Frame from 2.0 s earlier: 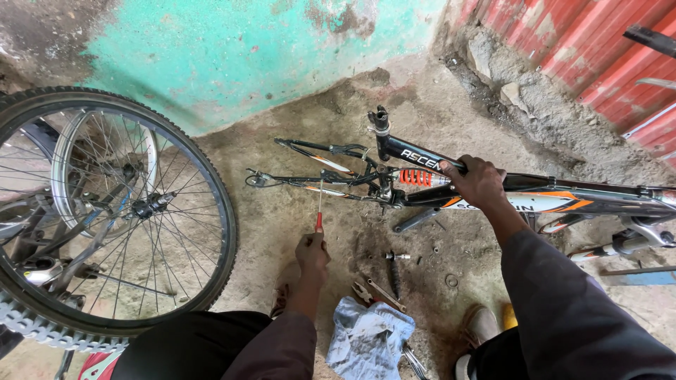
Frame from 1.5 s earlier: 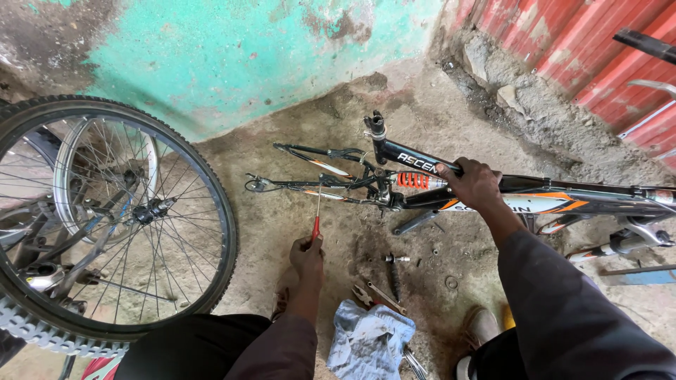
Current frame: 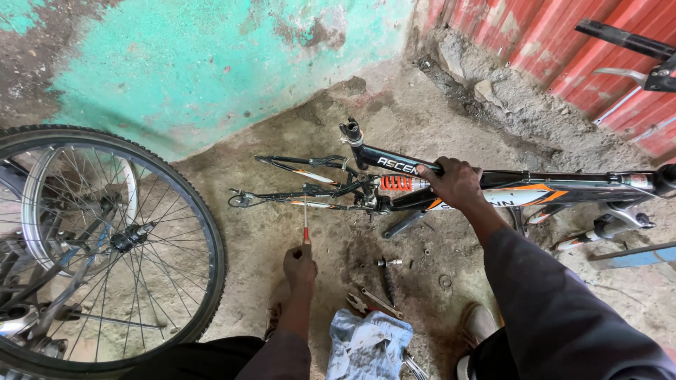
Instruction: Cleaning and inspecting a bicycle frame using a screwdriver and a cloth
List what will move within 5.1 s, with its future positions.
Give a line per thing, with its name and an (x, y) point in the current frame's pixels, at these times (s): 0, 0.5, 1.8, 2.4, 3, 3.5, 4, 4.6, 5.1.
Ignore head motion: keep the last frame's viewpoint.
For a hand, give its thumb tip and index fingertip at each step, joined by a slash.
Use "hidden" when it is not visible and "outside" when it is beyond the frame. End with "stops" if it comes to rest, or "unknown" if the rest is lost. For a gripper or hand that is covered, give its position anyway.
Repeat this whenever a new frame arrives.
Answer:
red-handled screwdriver: (306, 228) (304, 228) (303, 227) (305, 237) (341, 105) (351, 103) (357, 109) (385, 119) (391, 124)
black, white and orange bicycle frame: (456, 197) (456, 196) (455, 197) (454, 196) (456, 188) (467, 193) (474, 197) (454, 200) (450, 203)
left hand: (303, 243)/(306, 249) (302, 245)/(306, 250) (304, 243)/(302, 247) (318, 245)/(315, 255) (360, 136)/(346, 108) (364, 136)/(352, 125) (358, 142)/(346, 138) (351, 118)/(350, 131) (367, 148)/(359, 136)
right hand: (419, 168)/(436, 172) (418, 168)/(436, 172) (419, 168)/(436, 174) (419, 170)/(438, 173) (415, 174)/(430, 171) (427, 170)/(435, 161) (617, 45)/(626, 80) (551, 60)/(546, 73) unknown

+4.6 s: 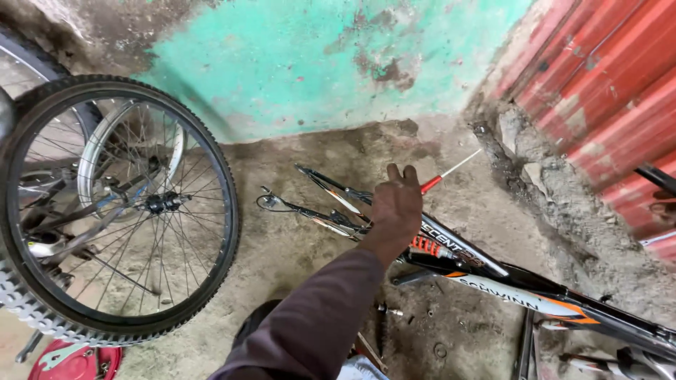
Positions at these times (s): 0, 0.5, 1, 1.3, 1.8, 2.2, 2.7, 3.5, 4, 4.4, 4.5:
red-handled screwdriver: (439, 178) (441, 182) (440, 187) (432, 194) (312, 186) (329, 215) (326, 228) (333, 225) (317, 237) (309, 264) (309, 266)
black, white and orange bicycle frame: (477, 277) (475, 279) (478, 279) (473, 283) (472, 280) (482, 281) (480, 296) (481, 294) (481, 289) (477, 284) (475, 284)
left hand: (408, 166)/(401, 176) (410, 197)/(406, 183) (410, 188)/(408, 187) (409, 199)/(399, 179) (333, 199)/(333, 203) (353, 227)/(346, 230) (354, 230)/(349, 234) (356, 232)/(350, 236) (332, 243)/(327, 250) (306, 281)/(308, 271) (308, 281)/(309, 277)

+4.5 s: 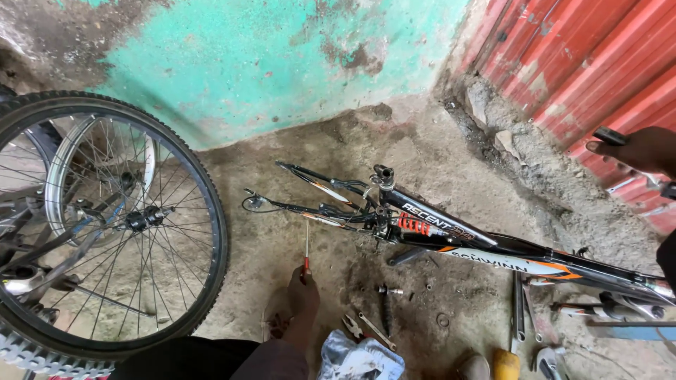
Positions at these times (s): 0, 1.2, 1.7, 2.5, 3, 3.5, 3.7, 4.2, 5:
red-handled screwdriver: (306, 258) (315, 248) stops
left hand: (308, 273)/(308, 269) (316, 269)/(310, 258) (315, 268)/(309, 259) (317, 267)/(310, 258) (317, 267)/(311, 257) (319, 266)/(311, 264) (318, 263)/(322, 268) (320, 264)/(314, 272) (316, 265)/(314, 271)
right hand: (593, 148)/(609, 158) (594, 146)/(611, 151) (596, 147)/(614, 154) (598, 148)/(615, 152) (599, 150)/(617, 155) (600, 152)/(625, 166) (599, 153)/(627, 167) (598, 155)/(625, 167) (594, 157)/(607, 172)

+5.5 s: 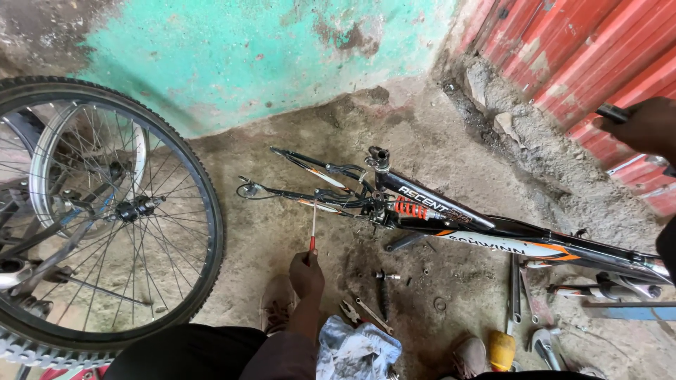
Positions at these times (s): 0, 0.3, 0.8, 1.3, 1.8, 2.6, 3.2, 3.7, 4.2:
red-handled screwdriver: (313, 237) (297, 250) (344, 148) (362, 148) (356, 148) (379, 158) (327, 142) (305, 202) (336, 191)
left hand: (312, 250)/(310, 258) (312, 257)/(310, 270) (344, 171)/(334, 159) (353, 165)/(344, 162) (350, 167)/(344, 160) (363, 188)/(370, 179) (338, 162)/(340, 164) (333, 203)/(326, 205) (351, 207)/(346, 209)
right hand: (591, 125)/(615, 143) (593, 126)/(609, 130) (593, 134)/(624, 147) (596, 135)/(633, 160) (596, 139)/(633, 160) (592, 136)/(633, 159) (586, 132)/(621, 151) (590, 135)/(611, 136) (586, 137)/(606, 156)

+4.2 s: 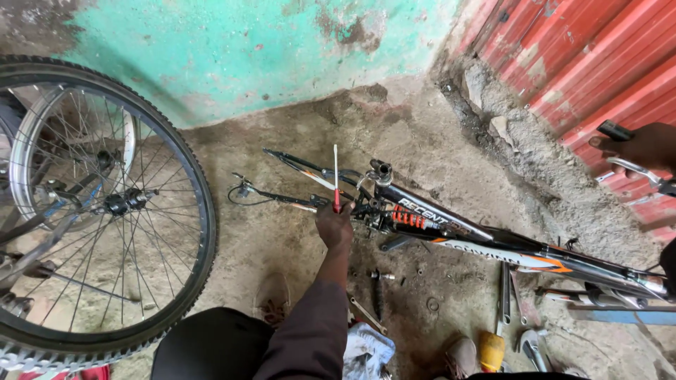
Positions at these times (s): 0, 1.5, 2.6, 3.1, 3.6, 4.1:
right hand: (592, 144)/(610, 163) (595, 143)/(616, 156) (587, 139)/(603, 146) (587, 141)/(600, 152) (592, 140)/(609, 151) (595, 141)/(612, 151)

